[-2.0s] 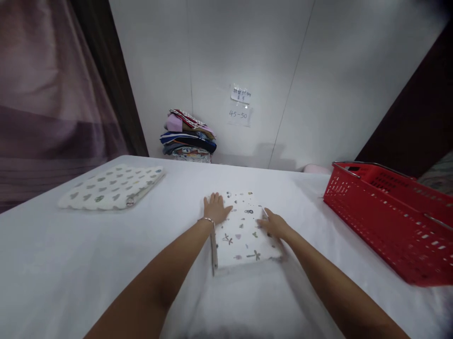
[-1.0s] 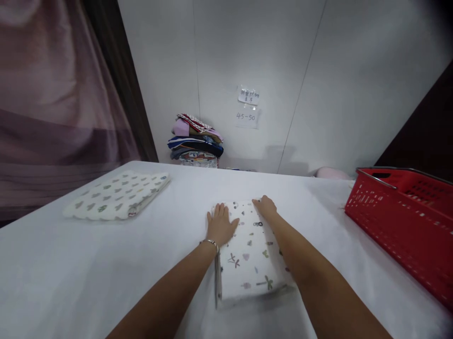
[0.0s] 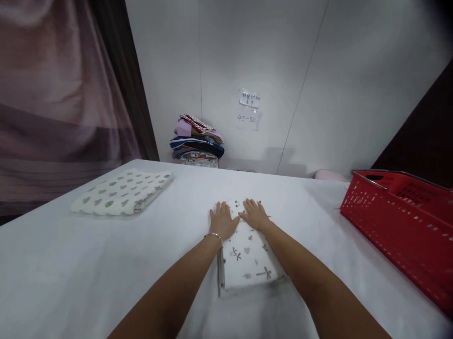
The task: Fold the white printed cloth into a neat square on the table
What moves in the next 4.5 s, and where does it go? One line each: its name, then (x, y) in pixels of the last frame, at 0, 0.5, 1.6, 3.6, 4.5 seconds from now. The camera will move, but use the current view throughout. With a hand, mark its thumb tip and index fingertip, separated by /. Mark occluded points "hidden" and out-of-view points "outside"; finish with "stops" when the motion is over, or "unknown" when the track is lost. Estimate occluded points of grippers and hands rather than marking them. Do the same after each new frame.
white folded cloth with small mixed prints: (248, 242) (248, 242) (255, 257) (241, 257) (234, 258)
left hand: (238, 217)/(228, 206) (238, 217)/(229, 206) (231, 262)/(222, 262) (205, 240)/(203, 235) (184, 259)/(187, 252)
right hand: (240, 212)/(243, 202) (266, 238)/(267, 224) (286, 273)/(279, 261) (276, 236)/(283, 224) (186, 276)/(191, 262)

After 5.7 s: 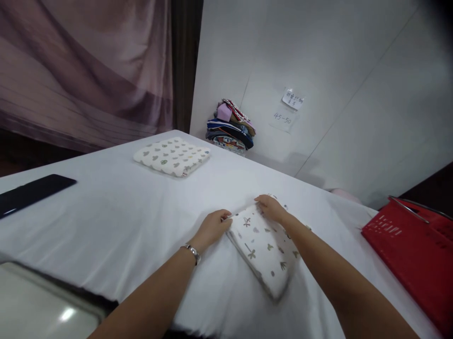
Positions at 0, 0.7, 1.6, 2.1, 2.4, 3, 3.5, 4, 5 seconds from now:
right hand: (262, 204)/(254, 200) (259, 203)/(257, 206) (261, 203)/(258, 206) (260, 204)/(257, 206) (257, 203)/(253, 206) (263, 197)/(257, 196) (269, 198)/(264, 198) (270, 198)/(266, 199) (271, 197)/(265, 194)

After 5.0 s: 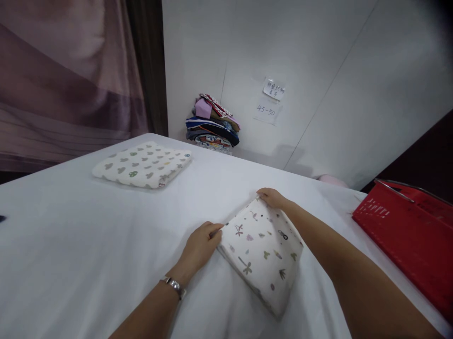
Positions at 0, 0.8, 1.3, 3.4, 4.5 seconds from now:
white folded cloth with small mixed prints: (262, 251) (262, 250) (262, 250) (266, 240) (245, 230)
left hand: (220, 232)/(227, 228) (220, 231)/(227, 227) (221, 231)/(228, 227) (228, 201)/(227, 194) unknown
right hand: (262, 197)/(256, 194) (264, 197)/(265, 197) (264, 193)/(263, 194) (281, 203)/(281, 209) (284, 231)/(281, 221)

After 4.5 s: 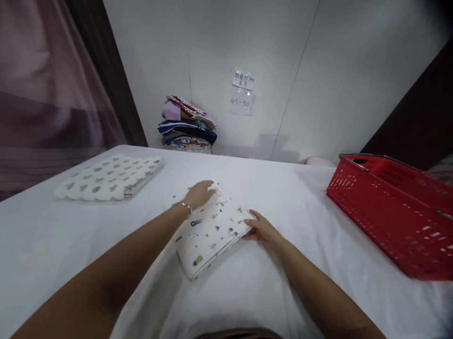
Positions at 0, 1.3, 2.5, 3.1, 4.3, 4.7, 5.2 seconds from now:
right hand: (243, 221)/(248, 211) (252, 224)/(250, 219) (251, 226)/(250, 231) (255, 220)/(251, 226) (262, 217)/(260, 219) (254, 220)/(258, 229) (254, 221)/(256, 226)

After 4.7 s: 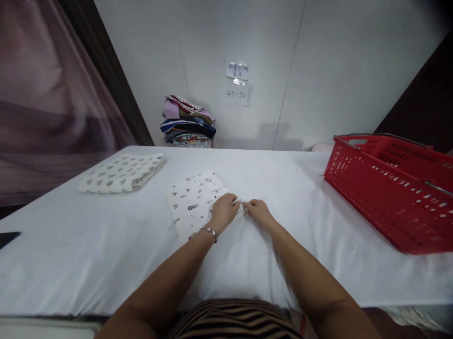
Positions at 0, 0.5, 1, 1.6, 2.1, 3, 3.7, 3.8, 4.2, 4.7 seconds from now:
left hand: (238, 202)/(236, 203) (238, 202)/(237, 204) (239, 203)/(239, 202) (239, 205)/(241, 204) (236, 205)/(239, 202) (234, 204)/(238, 200) (235, 207)/(239, 204) (236, 208)/(240, 204) (237, 209)/(241, 206) (230, 219)/(235, 211)
right hand: (244, 203)/(247, 211) (244, 204)/(247, 209) (244, 202)/(246, 206) (244, 202)/(248, 199) (245, 200)/(246, 200) (241, 207)/(244, 205) stops

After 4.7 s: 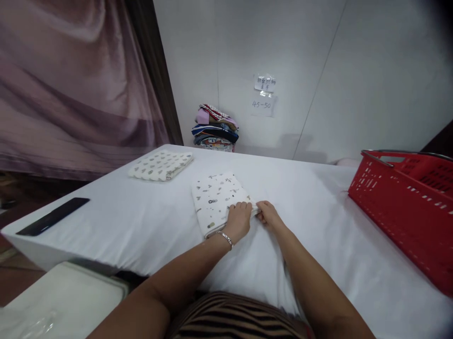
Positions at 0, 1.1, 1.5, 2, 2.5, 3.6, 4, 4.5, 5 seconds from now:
left hand: (244, 216)/(250, 210) (204, 235)/(212, 226) (198, 237)/(208, 232) (192, 239)/(199, 234) (241, 199)/(241, 188) (244, 184)/(238, 177) (235, 203)/(232, 192) (234, 240)/(236, 216) (217, 228)/(219, 212)
right hand: (256, 203)/(257, 206) (255, 212)/(256, 212) (252, 216)/(254, 218) (250, 220)/(252, 221) (251, 221)/(252, 219) (251, 222)/(252, 218) (252, 222)/(253, 219) (243, 218)/(245, 206) (227, 223)/(230, 209)

